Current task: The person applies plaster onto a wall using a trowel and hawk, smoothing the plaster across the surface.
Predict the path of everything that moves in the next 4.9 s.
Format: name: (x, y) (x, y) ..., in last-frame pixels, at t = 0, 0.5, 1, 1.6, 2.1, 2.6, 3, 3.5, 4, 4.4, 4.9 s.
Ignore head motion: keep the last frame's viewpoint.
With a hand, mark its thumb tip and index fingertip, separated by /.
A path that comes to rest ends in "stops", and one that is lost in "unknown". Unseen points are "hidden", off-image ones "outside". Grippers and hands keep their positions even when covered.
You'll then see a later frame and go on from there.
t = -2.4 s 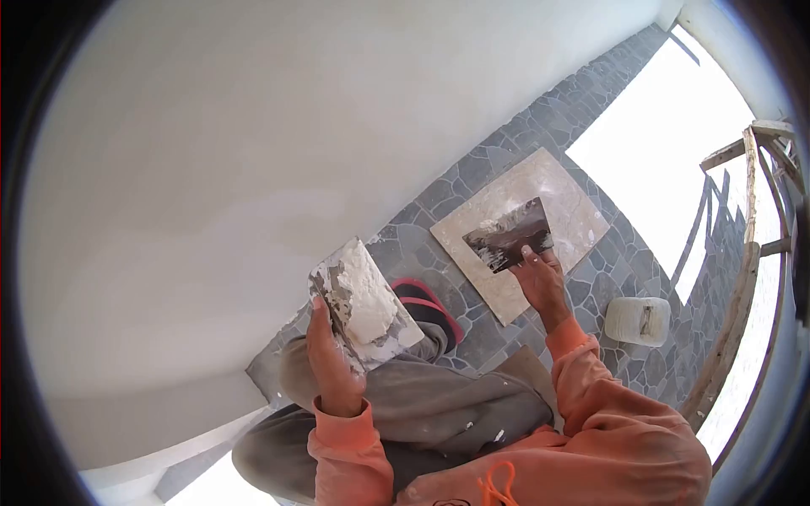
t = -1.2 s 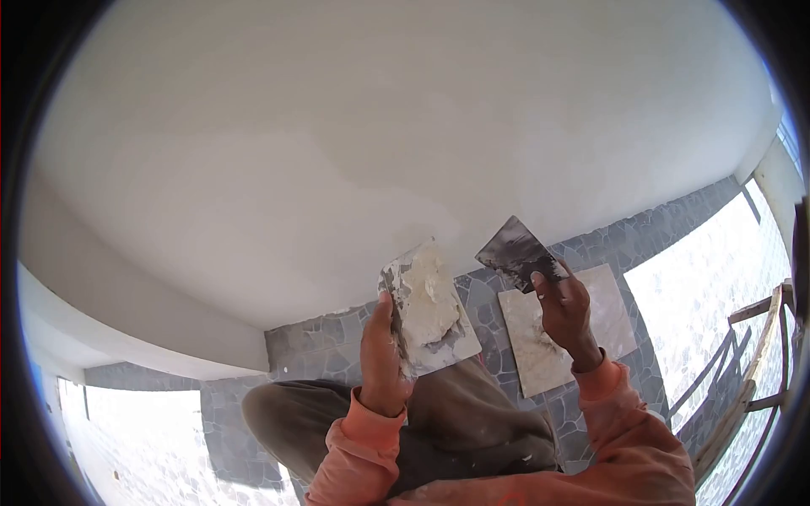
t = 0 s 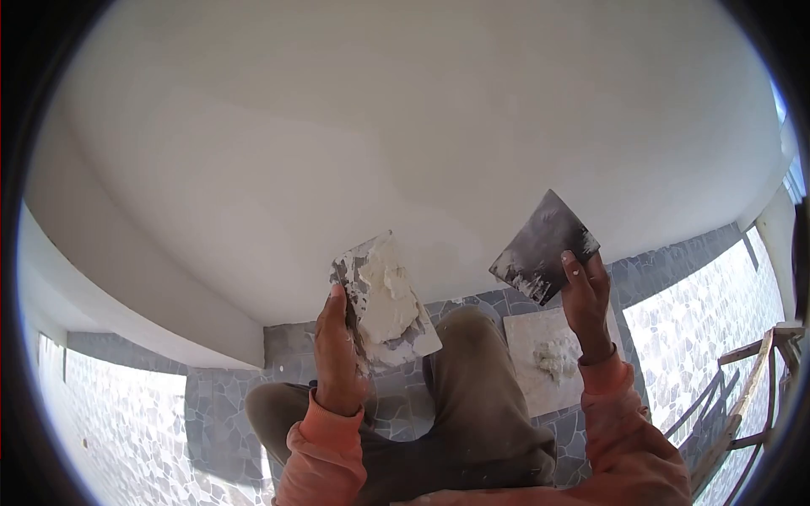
large metal plate (hawk) with plaster: (385, 301) (431, 314) (424, 308) (370, 301) (361, 295) (375, 292) (335, 291) (303, 294) (303, 304) (311, 300) (312, 300)
small dark steel scraper blade (trowel): (544, 248) (509, 272) (488, 266) (426, 301) (407, 306) (402, 303) (484, 233) (465, 310) (448, 293) (450, 280) (450, 251)
left hand: (340, 288)/(369, 276) (393, 299)/(425, 289) (380, 293)/(410, 284) (333, 293)/(360, 281) (331, 294)/(357, 285) (342, 290)/(362, 280) (296, 289)/(314, 278) (275, 287)/(283, 273) (285, 306)/(272, 283) (274, 286)/(291, 277) (271, 287)/(292, 276)
right hand: (568, 256)/(564, 237) (525, 248)/(505, 253) (505, 249)/(495, 249) (467, 310)/(435, 307) (428, 330)/(406, 320) (445, 279)/(424, 291) (510, 226)/(496, 217) (475, 312)/(473, 306) (460, 291)/(460, 285) (463, 276)/(461, 269) (469, 234)/(468, 241)

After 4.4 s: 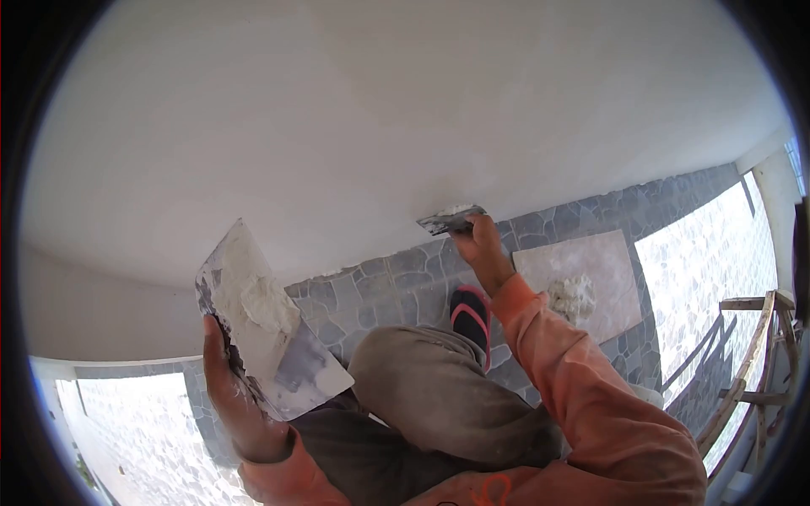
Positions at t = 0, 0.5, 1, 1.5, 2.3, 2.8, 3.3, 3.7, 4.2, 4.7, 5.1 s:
large metal plate (hawk) with plaster: (266, 325) (266, 333) (263, 338) (277, 325) (279, 330) (271, 329) (276, 338) (249, 365) (258, 350) stops
small dark steel scraper blade (trowel): (452, 220) (454, 190) (452, 148) (482, 239) (474, 191) (527, 167) (521, 192) (456, 198) (519, 198) (433, 227) (518, 171)
left hand: (205, 327)/(231, 292) (201, 335)/(229, 298) (198, 343)/(223, 304) (213, 327)/(239, 292) (211, 334)/(240, 295) (206, 334)/(234, 295) (228, 344)/(240, 303) (227, 373)/(207, 347) (238, 365)/(214, 334) (243, 363)/(216, 332) (233, 366)/(209, 337)
right hand: (469, 215)/(464, 205) (481, 167)/(478, 175) (478, 131)/(469, 127) (505, 234)/(498, 224) (502, 176)/(490, 175) (573, 167)/(555, 146) (514, 201)/(525, 177) (444, 215)/(467, 188) (511, 209)/(525, 187) (424, 246)/(438, 217) (513, 201)/(527, 160)

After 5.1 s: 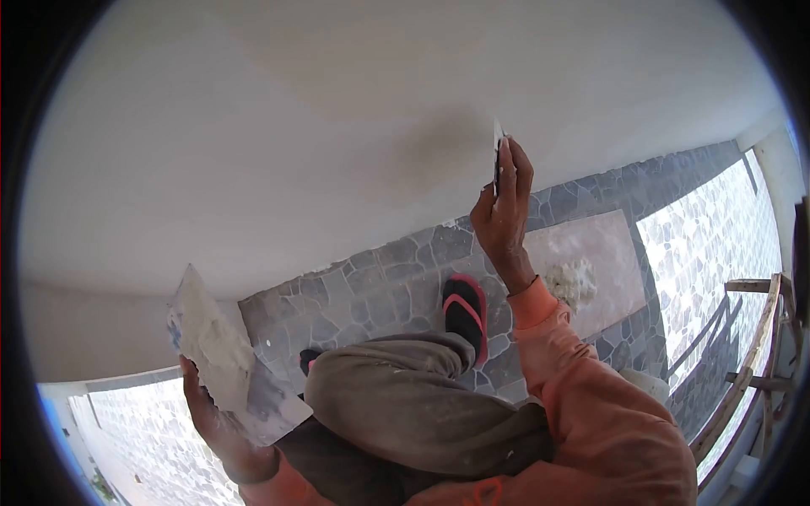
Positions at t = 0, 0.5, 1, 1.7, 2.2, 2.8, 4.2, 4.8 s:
large metal plate (hawk) with plaster: (228, 361) (232, 361) (231, 356) (236, 359) (239, 355) (239, 353) (245, 345) (260, 299)
small dark steel scraper blade (trowel): (497, 154) (411, 206) (480, 162) (405, 164) (424, 226) (417, 183) (455, 198) (291, 452)
left hand: (208, 381)/(185, 352) (212, 379)/(191, 350) (179, 368)/(196, 326) (188, 380)/(190, 333) (194, 378)/(190, 331) (188, 377)/(195, 329) (183, 355)/(206, 315) (229, 334)/(266, 297)
right hand: (494, 188)/(506, 142) (407, 229)/(404, 193) (490, 185)/(489, 155) (404, 176)/(385, 156) (437, 244)/(415, 217) (419, 203)/(404, 176) (465, 223)/(454, 204) (347, 459)/(265, 471)

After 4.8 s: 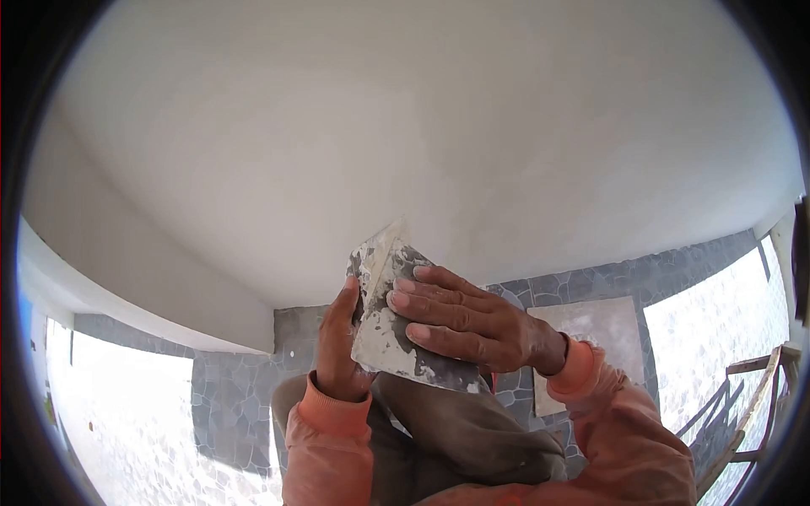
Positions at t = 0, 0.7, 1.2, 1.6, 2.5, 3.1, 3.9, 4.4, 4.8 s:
large metal plate (hawk) with plaster: (382, 266) (382, 300) (386, 302) (379, 304) (374, 306) (377, 305) (377, 301) (393, 293) (422, 282)
small dark steel scraper blade (trowel): (415, 331) (488, 299) (542, 276) (532, 230) (521, 287) (542, 294) (536, 279) (570, 248) (590, 242)
left hand: (348, 283)/(385, 267) (338, 283)/(365, 270) (345, 286)/(364, 271) (336, 287)/(358, 276) (333, 290)/(353, 276) (339, 289)/(358, 274) (348, 279)/(356, 271) (360, 272)/(378, 260) (392, 261)/(409, 247)
right hand: (437, 359)/(410, 324) (511, 322)/(491, 292) (543, 291)/(544, 287) (526, 254)/(538, 229) (526, 303)/(527, 289) (545, 298)/(544, 294) (534, 283)/(540, 278) (578, 250)/(577, 243) (595, 258)/(590, 244)

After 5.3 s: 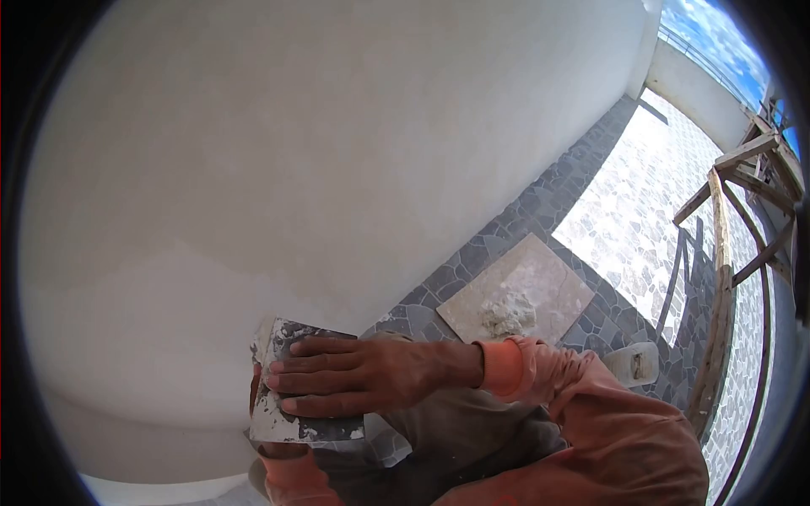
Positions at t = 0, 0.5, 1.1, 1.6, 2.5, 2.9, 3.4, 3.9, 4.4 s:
large metal plate (hawk) with plaster: (263, 344) (261, 362) (273, 388) (261, 389) (234, 398) (238, 397) (224, 405) (197, 438) (216, 446)
small dark steel scraper blade (trowel): (308, 383) (306, 367) (327, 293) (286, 435) (249, 414) (264, 414) (266, 395) (330, 367) (353, 367)
left hand: (256, 369)/(278, 351) (246, 382)/(263, 355) (241, 385)/(256, 360) (242, 392)/(260, 371) (214, 408)/(231, 399) (216, 405)/(233, 401) (202, 419)/(218, 422) (177, 459)/(183, 440) (197, 445)/(192, 446)
right hand: (340, 408)/(292, 399) (340, 390)/(295, 385) (351, 319)/(335, 303) (309, 445)/(281, 448) (282, 408)/(248, 417) (280, 383)/(260, 402) (271, 372)/(258, 379) (333, 362)/(327, 357) (359, 367)/(359, 364)

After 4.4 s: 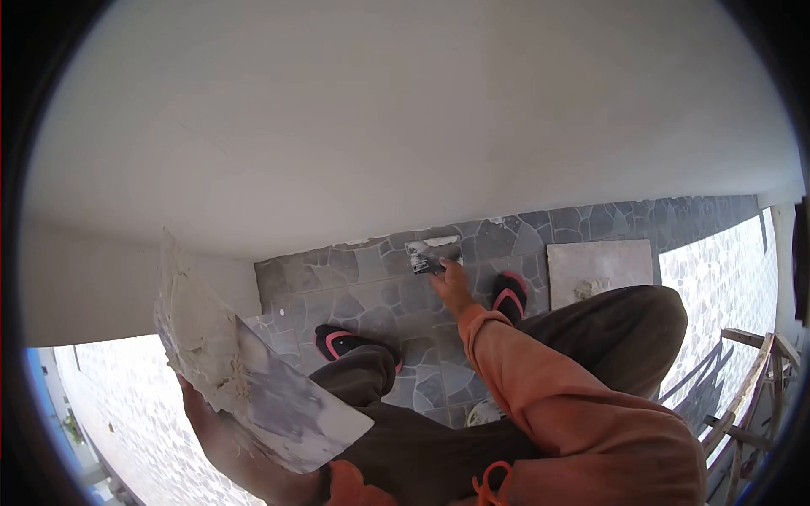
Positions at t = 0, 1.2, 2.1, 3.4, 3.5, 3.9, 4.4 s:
large metal plate (hawk) with plaster: (247, 371) (240, 376) (270, 344) (247, 335) (243, 323) (206, 404) (235, 381)
small dark steel scraper blade (trowel): (434, 254) (430, 241) (430, 228) (439, 153) (440, 133) (533, 239) (450, 240)
left hand: (211, 379)/(192, 350) (223, 388)/(197, 347) (193, 376)/(214, 329) (195, 359)/(216, 327) (193, 350)/(212, 314) (165, 431)/(173, 382) (190, 392)/(195, 335)
right hand: (441, 259)/(441, 253) (424, 244)/(431, 240) (435, 225)/(438, 219) (478, 130)/(470, 124) (485, 109)/(473, 105) (590, 248)/(561, 205) (447, 250)/(460, 239)

